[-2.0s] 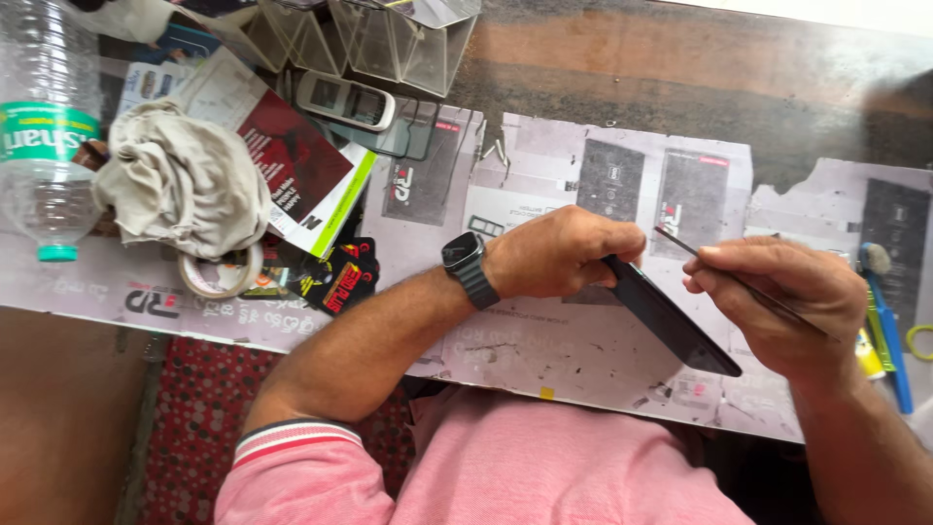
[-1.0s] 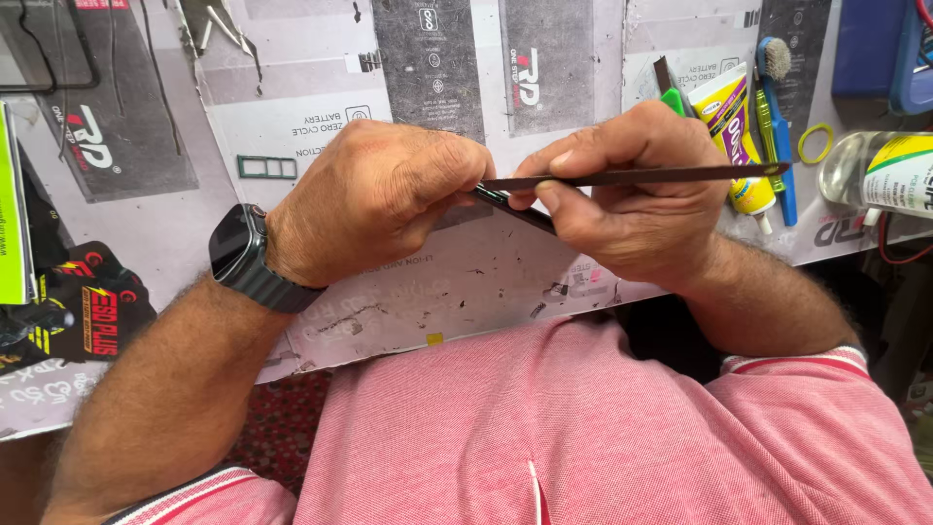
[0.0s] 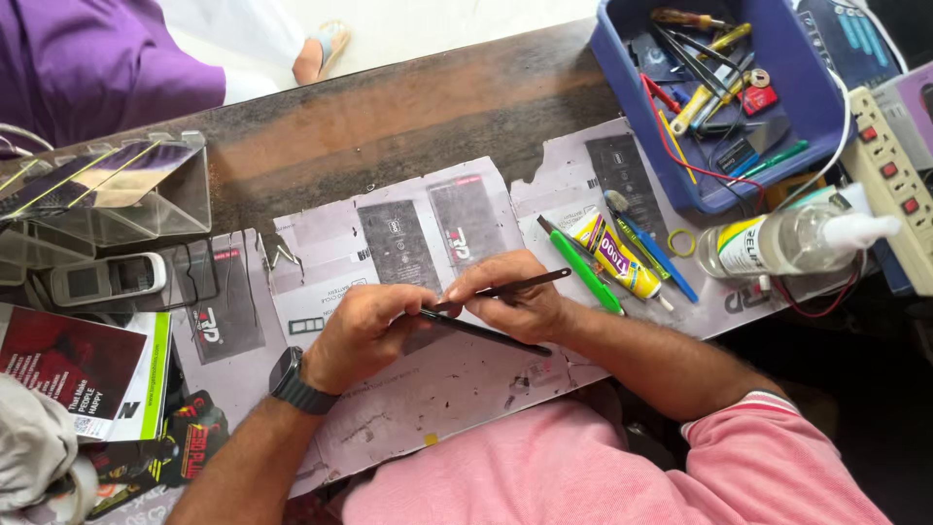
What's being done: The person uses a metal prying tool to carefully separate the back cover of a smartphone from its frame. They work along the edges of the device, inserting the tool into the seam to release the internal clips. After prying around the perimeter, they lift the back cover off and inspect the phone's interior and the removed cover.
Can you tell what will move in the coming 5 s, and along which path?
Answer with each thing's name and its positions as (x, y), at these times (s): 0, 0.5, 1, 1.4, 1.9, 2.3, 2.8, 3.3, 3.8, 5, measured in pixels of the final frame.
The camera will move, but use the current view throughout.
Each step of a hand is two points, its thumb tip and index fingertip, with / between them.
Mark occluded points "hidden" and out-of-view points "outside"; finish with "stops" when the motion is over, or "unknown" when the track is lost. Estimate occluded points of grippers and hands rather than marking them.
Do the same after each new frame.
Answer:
black smartphone: (485, 332) (475, 325) (457, 325) (446, 324) (433, 309) (446, 311) (441, 313) (445, 314) (472, 321) hidden
flat metal prying blade: (504, 289) (503, 273) (497, 298) (509, 314) (494, 284) (484, 262) (481, 267) (477, 259) (457, 244) (442, 252)
left hand: (425, 317)/(434, 297) (422, 307)/(423, 285) (421, 319)/(427, 294) (426, 324)/(430, 299) (411, 311)/(413, 287) (427, 314)/(415, 294) (430, 311)/(414, 299) stops
right hand: (473, 298)/(460, 296) (456, 291)/(453, 284) (454, 302)/(448, 295) (454, 317)/(453, 304) (445, 307)/(437, 296) (452, 299)/(449, 283) (452, 306)/(449, 289) (455, 301)/(455, 283) (493, 285)/(480, 234) (530, 306)/(536, 290)

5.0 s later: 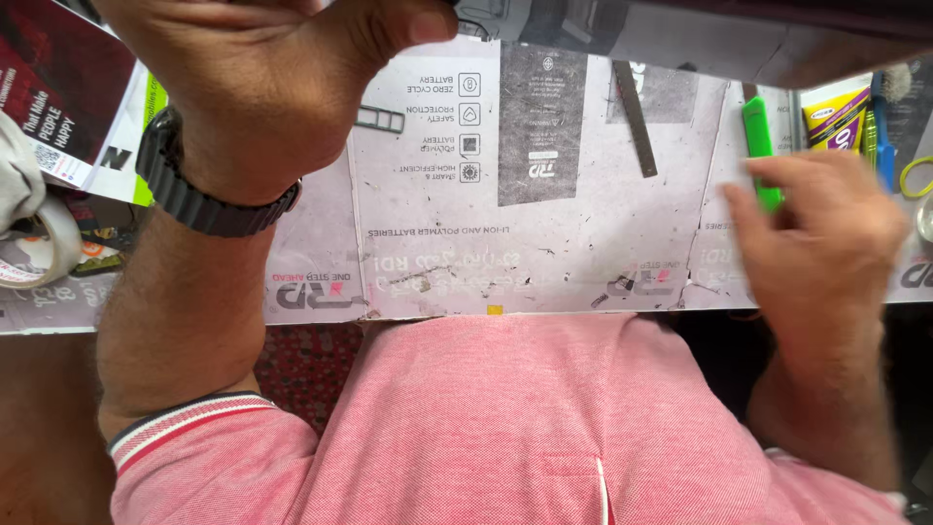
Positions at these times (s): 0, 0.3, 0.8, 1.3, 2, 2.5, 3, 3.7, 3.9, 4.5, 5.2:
black smartphone: hidden hidden outside (552, 136) (551, 147) (561, 147) (576, 148) (578, 158) (579, 160) (560, 168) (567, 171)
flat metal prying blade: (634, 114) (634, 114) (634, 114) (634, 114) (634, 114) (634, 114) (634, 114) (613, 38) (604, 35) (594, 55) (588, 76)
right hand: (707, 196)/(736, 177) (415, 174)/(421, 125) (298, 244)/(300, 223) (834, 202)/(851, 180) (886, 144)/(899, 132) (840, 141)/(855, 136) (745, 139)/(783, 116) (638, 112)/(634, 73) (632, 110)/(635, 56) (601, 101)/outside (608, 88)/(601, 50)

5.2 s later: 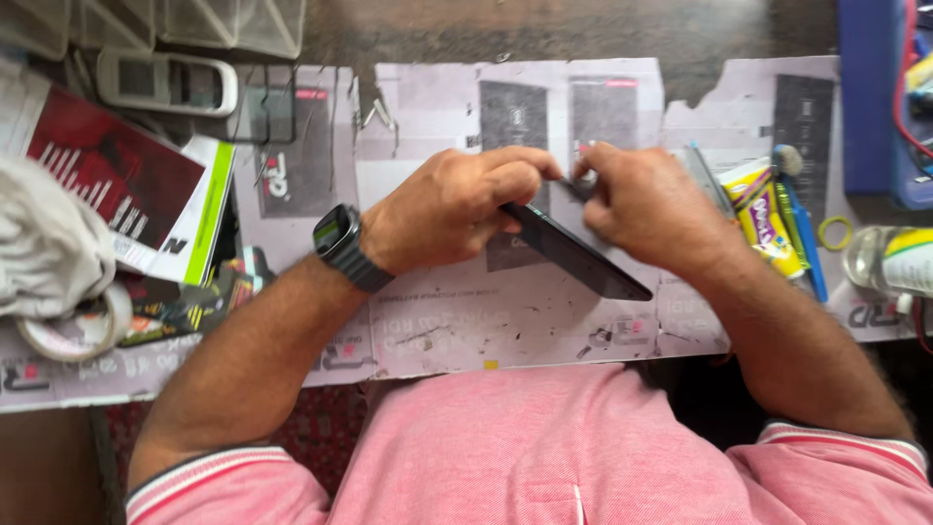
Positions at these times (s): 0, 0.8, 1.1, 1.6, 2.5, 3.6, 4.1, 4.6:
black smartphone: (574, 254) (514, 236) (580, 274) (581, 267) (586, 265) (594, 262) (594, 260) (580, 257)
flat metal prying blade: (580, 187) (485, 295) (744, 185) (671, 220) (637, 199) (639, 166) (634, 164) (635, 179)
left hand: (515, 216)/(512, 200) (515, 239)/(522, 222) (527, 236)/(526, 216) (528, 245)/(533, 219) (527, 243)/(525, 224) (536, 238)/(528, 225) stops
right hand: (595, 195)/(588, 170) (569, 318)/(552, 289) (677, 207)/(697, 174) (625, 231)/(617, 222) (629, 226)/(632, 148) (596, 197)/(611, 178) (591, 195)/(606, 171) (562, 230)/(574, 206)

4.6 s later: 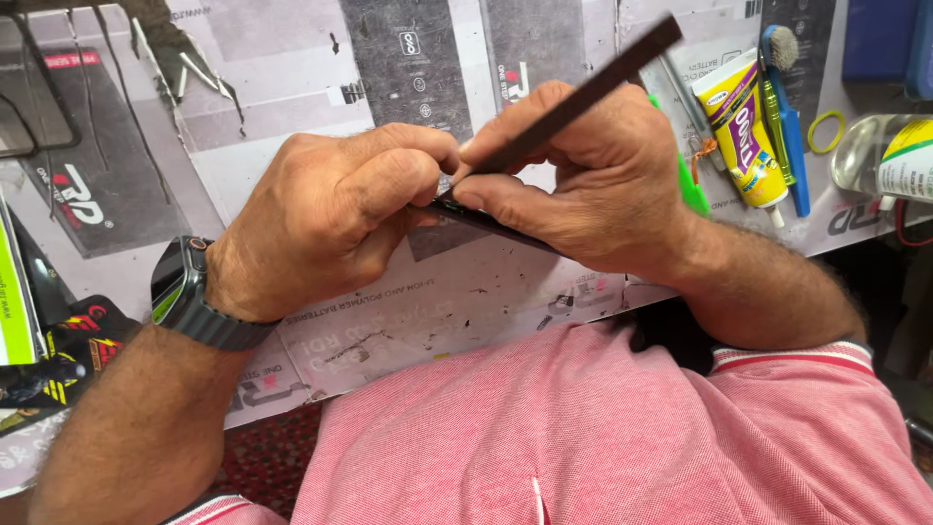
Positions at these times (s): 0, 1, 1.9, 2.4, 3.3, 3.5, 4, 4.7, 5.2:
black smartphone: (499, 229) (483, 226) (486, 251) (479, 236) (459, 236) (447, 220) (437, 213) (487, 235) (499, 241)
flat metal prying blade: (566, 108) (561, 109) (556, 112) (493, 109) (488, 183) (481, 198) (475, 211) (523, 89) outside
left hand: (433, 202)/(419, 190) (429, 209)/(416, 190) (395, 211)/(443, 182) (402, 203)/(386, 181) (410, 200)/(399, 159) (405, 200)/(392, 168) (401, 204)/(386, 170) (404, 203)/(403, 165) (428, 201)/(428, 166)
right hand: (469, 194)/(482, 158) (451, 188)/(471, 169) (455, 181)/(467, 151) (472, 154)/(454, 140) (448, 216)/(438, 185) (443, 227)/(435, 192) (440, 230)/(434, 199) (506, 140)/(461, 151) outside

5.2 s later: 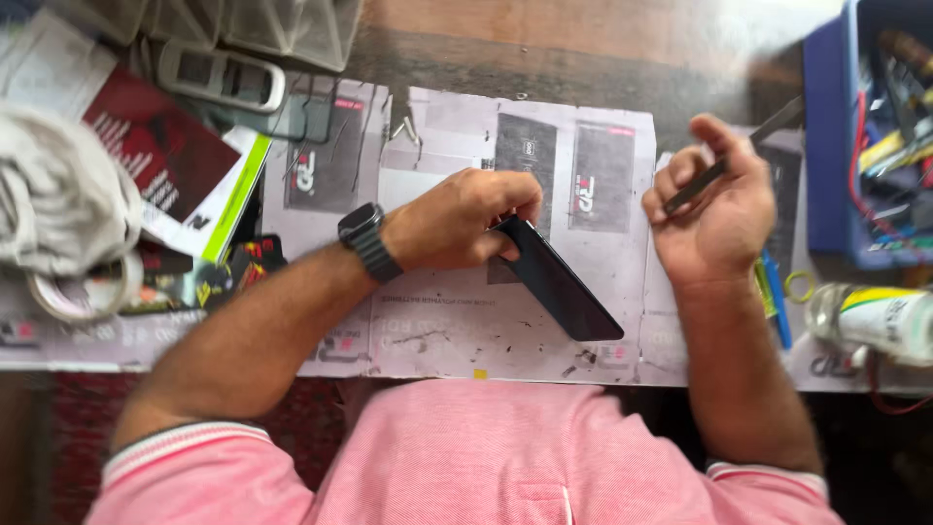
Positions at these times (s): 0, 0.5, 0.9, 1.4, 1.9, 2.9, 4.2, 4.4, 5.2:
black smartphone: (561, 283) (574, 276) (568, 281) (562, 280) (555, 270) (554, 259) (536, 235) stops
flat metal prying blade: (732, 157) (663, 164) (667, 165) (780, 150) (712, 146) (620, 201) (638, 245) (634, 247) (608, 201)
left hand: (515, 251)/(525, 221) (521, 246)/(530, 215) (519, 255)/(526, 225) (513, 246)/(521, 219) (503, 242)/(517, 214) (503, 239)/(501, 211) (488, 211)/(485, 205) (485, 208)/(486, 203) (494, 204)/(491, 205)
right hand: (738, 141)/(696, 128) (654, 171)/(637, 170) (660, 168)/(656, 164) (787, 137)/(766, 150) (685, 150)/(675, 147) (563, 211)/(566, 195) (579, 250)/(587, 232) (579, 251)/(588, 234) (552, 307)/(532, 220)

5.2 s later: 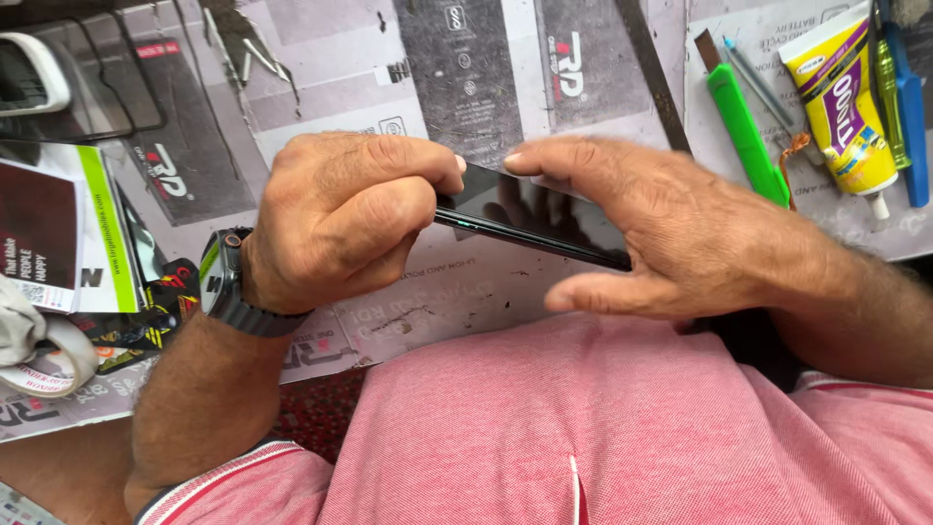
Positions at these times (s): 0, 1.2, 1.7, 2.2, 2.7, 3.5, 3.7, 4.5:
black smartphone: (525, 216) (524, 226) (541, 240) (476, 194) (570, 307) (571, 276) (548, 265) (503, 277)
left hand: (435, 178)/(418, 203) (504, 203)/(489, 204) (544, 253)/(519, 235) (581, 296)/(598, 275) (627, 390)/(555, 332) (644, 384)/(600, 375) (645, 414)/(589, 424) (633, 443)/(629, 448)
right hand: (560, 301)/(519, 161) (539, 257)/(472, 177) (527, 153)/(470, 163) (503, 183)/(465, 177) (573, 191)/(512, 222) (461, 239)/(439, 168) (465, 200)/(453, 154) (463, 184)/(444, 195)

